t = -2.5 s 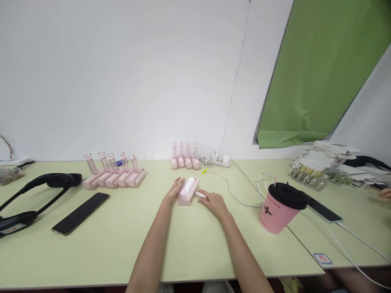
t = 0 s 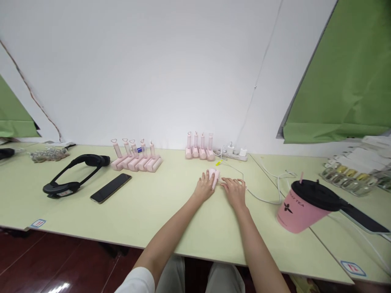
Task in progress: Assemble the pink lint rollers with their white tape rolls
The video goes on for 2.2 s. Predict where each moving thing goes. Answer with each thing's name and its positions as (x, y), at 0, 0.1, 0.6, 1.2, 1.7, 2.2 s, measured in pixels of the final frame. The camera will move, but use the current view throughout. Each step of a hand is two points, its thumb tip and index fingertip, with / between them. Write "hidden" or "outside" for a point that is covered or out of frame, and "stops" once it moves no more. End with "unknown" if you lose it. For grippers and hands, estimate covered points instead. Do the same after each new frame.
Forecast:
pink lint roller: (214, 177) (213, 175) (161, 162) (163, 160) (161, 163) (161, 163)
pink lint roller: (189, 151) (189, 151) (189, 151) (189, 151) (189, 148) (185, 165)
left hand: (211, 187)/(214, 173) (211, 187)/(215, 174) (164, 165)/(161, 162) (163, 162)/(160, 157) (192, 157)/(192, 152) (182, 175)/(186, 170)
right hand: (223, 181)/(221, 178) (223, 181)/(220, 177) (209, 184)/(207, 186) (213, 180)/(211, 183) (213, 180)/(211, 183) (210, 183)/(204, 176)

